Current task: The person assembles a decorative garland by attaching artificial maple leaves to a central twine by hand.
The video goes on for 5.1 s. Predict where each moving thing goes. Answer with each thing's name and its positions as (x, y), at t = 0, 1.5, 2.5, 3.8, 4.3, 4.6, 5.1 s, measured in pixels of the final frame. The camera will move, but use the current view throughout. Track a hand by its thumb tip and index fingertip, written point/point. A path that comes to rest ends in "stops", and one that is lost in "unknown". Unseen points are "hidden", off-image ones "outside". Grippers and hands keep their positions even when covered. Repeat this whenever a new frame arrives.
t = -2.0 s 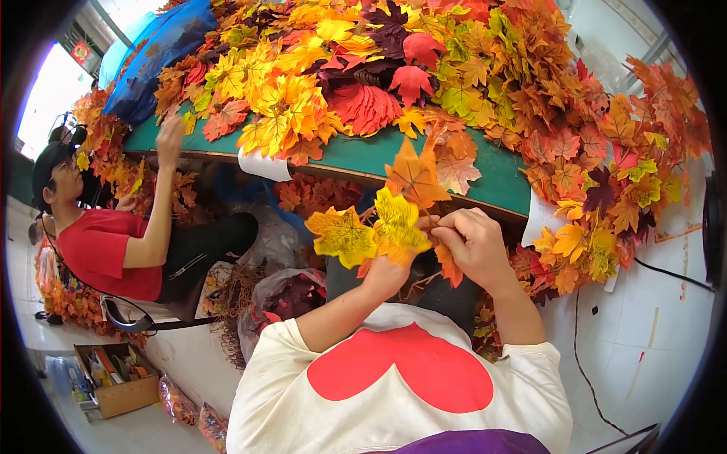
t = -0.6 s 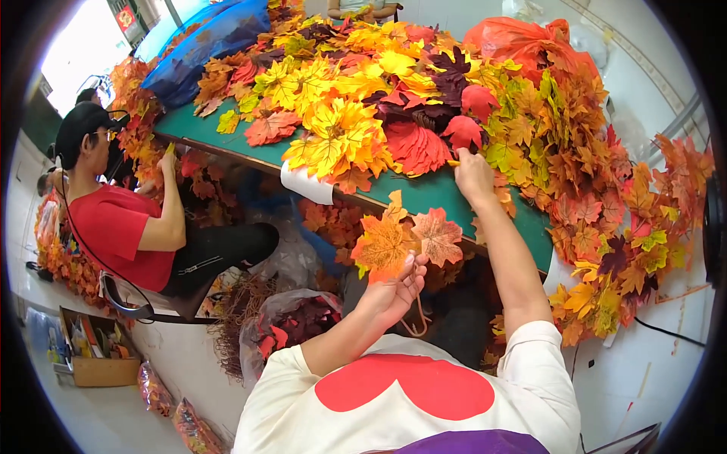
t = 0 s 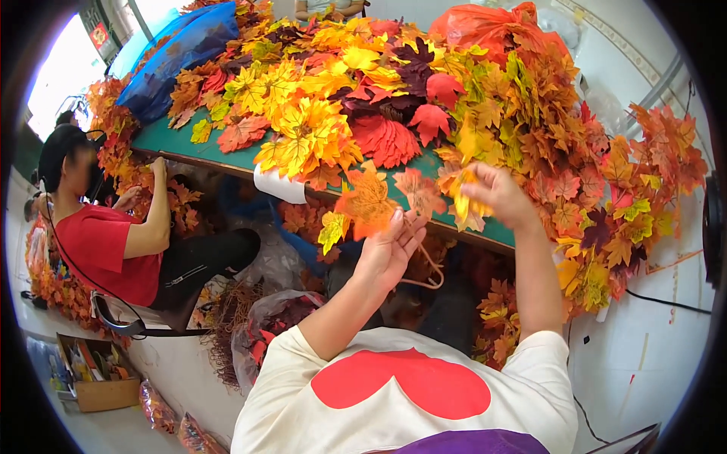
maple leaf garland on twine: (386, 210) (412, 236) (411, 239) (411, 243) stops
golden yellow maple leaf: (466, 195) (457, 286) (452, 290) (449, 296) (448, 296) (451, 298) (454, 294)
left hand: (398, 212)/(403, 213) (432, 241)/(432, 242) (440, 248)/(438, 247) (439, 252)/(440, 248) (440, 253)/(440, 255) (444, 257)/(443, 257) (442, 261)/(442, 264)
right hand: (463, 186)/(459, 179) (457, 271)/(461, 262) (453, 271)/(461, 267) stops

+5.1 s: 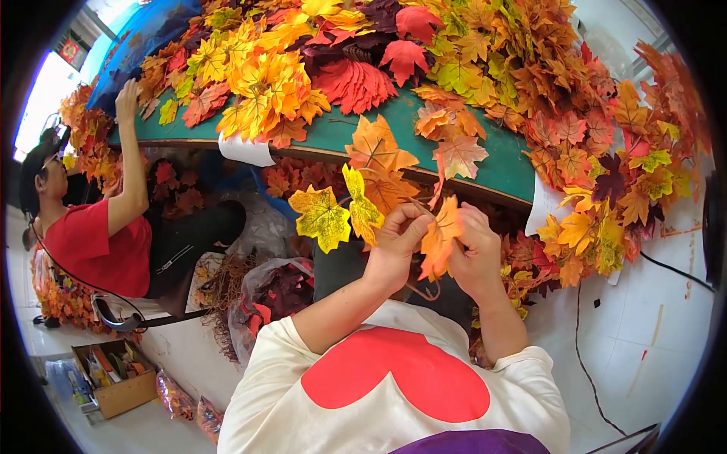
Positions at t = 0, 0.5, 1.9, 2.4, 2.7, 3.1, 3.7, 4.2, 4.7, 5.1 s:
maple leaf garland on twine: (389, 199) (390, 194) (388, 180) (396, 172) (393, 172) (385, 170) (395, 171) stops
golden yellow maple leaf: (443, 255) (447, 250) hidden hidden hidden (423, 170) (356, 194) (363, 198) (359, 202) (362, 205)
light orange maple leaf: hidden hidden (467, 120) (526, 151) (517, 125) (511, 151) (432, 249) (432, 251) stops
left hand: (425, 216)/(426, 219) (416, 202)/(421, 208) (403, 209)/(404, 204) (417, 199)/(415, 193) (413, 200)/(411, 195) (401, 195)/(400, 192) (393, 197)/(402, 193) (399, 201)/(400, 194) stops
right hand: (444, 230)/(443, 225) (434, 216)/(432, 212) (481, 125)/(477, 126) (543, 121)/(536, 118) (541, 113)/(534, 109) (522, 125)/(525, 113) (427, 216)/(428, 190) (428, 216)/(431, 197) (428, 218)/(431, 200) (428, 219)/(429, 204)

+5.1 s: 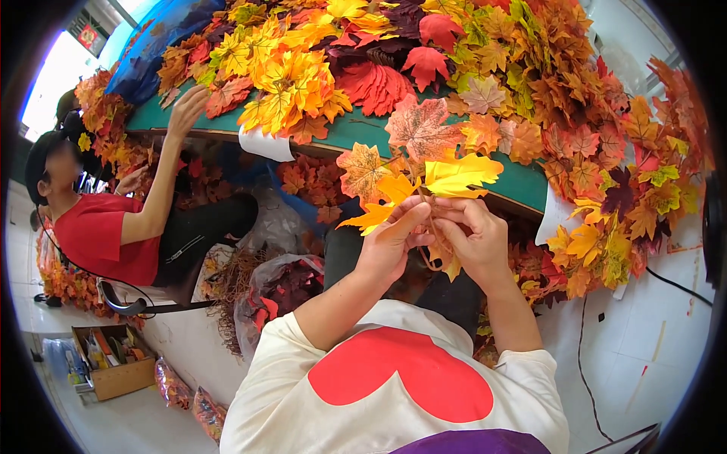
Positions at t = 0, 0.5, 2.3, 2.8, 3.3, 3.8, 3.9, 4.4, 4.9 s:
maple leaf garland on twine: (418, 176) (430, 185) (391, 196) (420, 226) (424, 224) (427, 239) (436, 246) (434, 235) (422, 212)
golden yellow maple leaf: (379, 204) (385, 209) (321, 217) hidden hidden hidden hidden hidden hidden
red-orange maple leaf: hidden hidden hidden (584, 141) (588, 135) (602, 120) (606, 95) (531, 99) (449, 252)
left hand: (417, 206)/(421, 200) (424, 216)/(428, 216) (434, 281)/(433, 270) (423, 214)/(425, 211) (427, 216)/(426, 212) (418, 196)/(425, 200) (419, 196)/(429, 202) (426, 199)/(435, 199) (417, 202)/(427, 197)
right hand: (443, 222)/(444, 207) (440, 230)/(442, 210) (408, 224)/(402, 209) (583, 159)/(588, 156) (590, 151)/(591, 147) (609, 118)/(613, 121) (610, 117)/(613, 123) (541, 122)/(544, 129) (442, 225)/(449, 217)

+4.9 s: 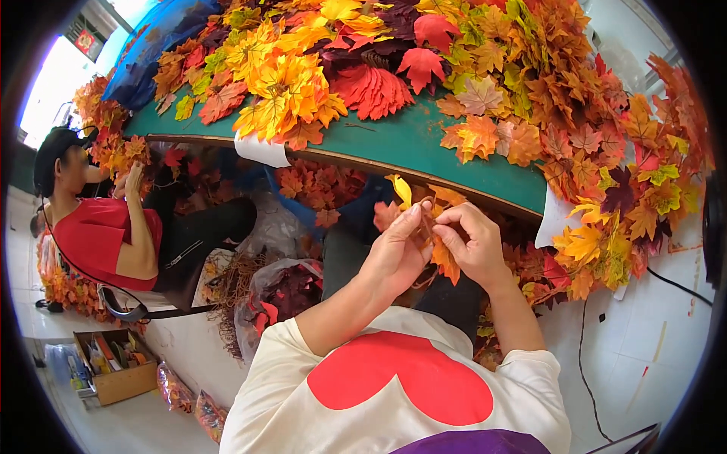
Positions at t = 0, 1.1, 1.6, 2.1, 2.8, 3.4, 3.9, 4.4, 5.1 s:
maple leaf garland on twine: (418, 218) (420, 218) (422, 217) (421, 219) (433, 219) (437, 222) (414, 224) (354, 215) (363, 215)
red-orange maple leaf: (445, 259) (446, 267) (448, 269) (449, 272) (441, 273) (439, 269) (443, 232) (399, 193) (405, 210)
left hand: (412, 207)/(423, 202) (420, 215)/(430, 211) (421, 219)/(432, 214) (426, 225)/(439, 218) (431, 228)/(444, 223) (427, 240)/(437, 223) (410, 230)/(422, 232) (384, 197)/(395, 187) (381, 210)/(390, 201)
right hand: (438, 231)/(445, 223) (442, 234)/(451, 231) (448, 233)/(453, 232) (449, 238)/(454, 239) (447, 235)/(460, 228) (443, 228)/(448, 225) (445, 195)/(450, 192) (410, 165)/(406, 157) outside

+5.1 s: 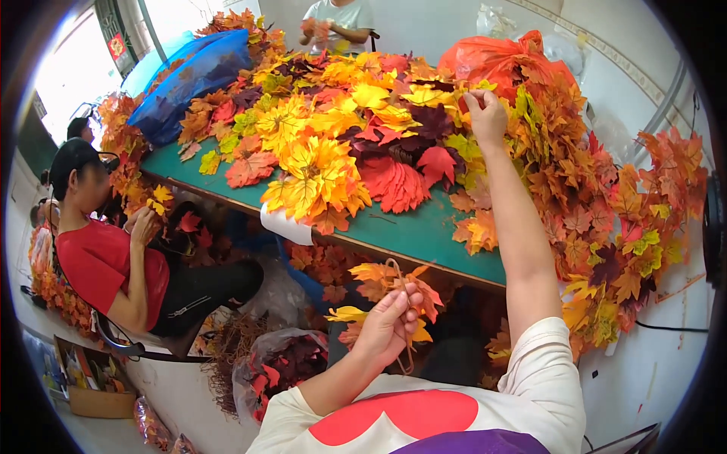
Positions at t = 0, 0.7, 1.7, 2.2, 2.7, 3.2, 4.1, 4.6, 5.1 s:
maple leaf garland on twine: (386, 297) (403, 298) (400, 300) (390, 299) (393, 300) (399, 301) (398, 303) (394, 307) (406, 301)
dark purple maple leaf: hidden (448, 263) (436, 343) (436, 345) (437, 348) (440, 348) (424, 356) (413, 334) (402, 314)
red maple leaf: hidden hidden hidden hidden hidden hidden hidden (436, 327) (404, 254)
left hand: (402, 294)/(410, 287) (427, 294)/(434, 285) (431, 305)/(436, 298) (436, 314)/(441, 308) (436, 322)/(435, 315) (437, 328)/(435, 321) (427, 329)/(429, 314) (421, 319)/(421, 301) (401, 302)/(407, 293)
right hand: (466, 97)/(471, 97) (455, 302)/(461, 288) (445, 320)/(450, 315) (447, 322)/(449, 317) (448, 322)/(451, 316) (451, 320)/(451, 315) (437, 319)/(440, 317) (430, 309)/(432, 295) (420, 277)/(418, 260)

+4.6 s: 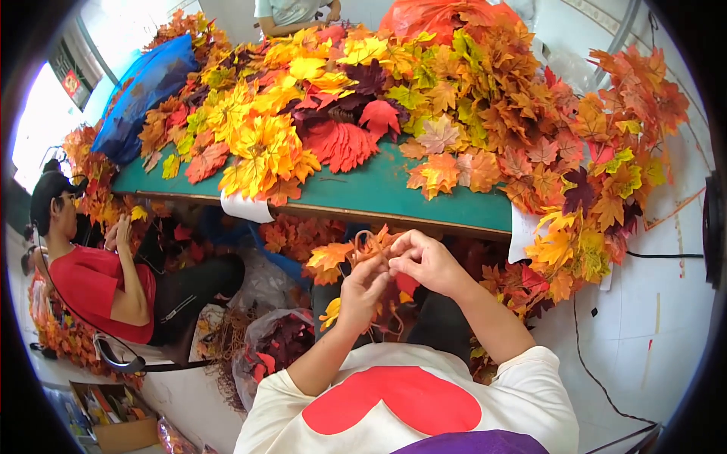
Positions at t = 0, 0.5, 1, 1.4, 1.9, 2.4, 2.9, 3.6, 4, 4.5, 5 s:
maple leaf garland on twine: (358, 267) (368, 259) (375, 254) (372, 242) (376, 241) (387, 249) (390, 245) (386, 244) (385, 248) (390, 249) (390, 247)
dark purple maple leaf: (383, 292) (369, 273) (363, 276) (350, 265) (359, 252) (360, 263) (363, 269) (365, 274) (368, 274) (376, 271) (383, 258)
red maple leaf: (407, 281) (360, 212) (391, 213) (373, 200) (382, 184) (367, 188) (376, 190) (362, 191) (360, 198) (376, 194) (365, 193)
yellow-green maple leaf: hidden hidden (409, 101) (441, 95) (449, 226) (411, 300) (413, 304) (411, 306) (412, 303) (414, 302) (423, 281)
left hand: (388, 276)/(386, 257) (365, 261)/(371, 251) (360, 274)/(365, 267) (360, 258)/(363, 250) (366, 251)/(370, 246) (384, 258)/(386, 254) (389, 263)/(391, 257) (390, 266)/(390, 261) (392, 266)/(393, 260) (399, 273)/(400, 258) (398, 275)/(400, 264)
right hand: (394, 263)/(395, 248) (374, 230)/(372, 215) (415, 85)/(421, 87) (436, 78)/(437, 80) (458, 187)/(463, 187) (412, 280)/(417, 274) (410, 280)/(415, 275) (407, 273)/(415, 267) (408, 269)/(413, 255) (411, 266)/(415, 251) (409, 245)/(410, 237)

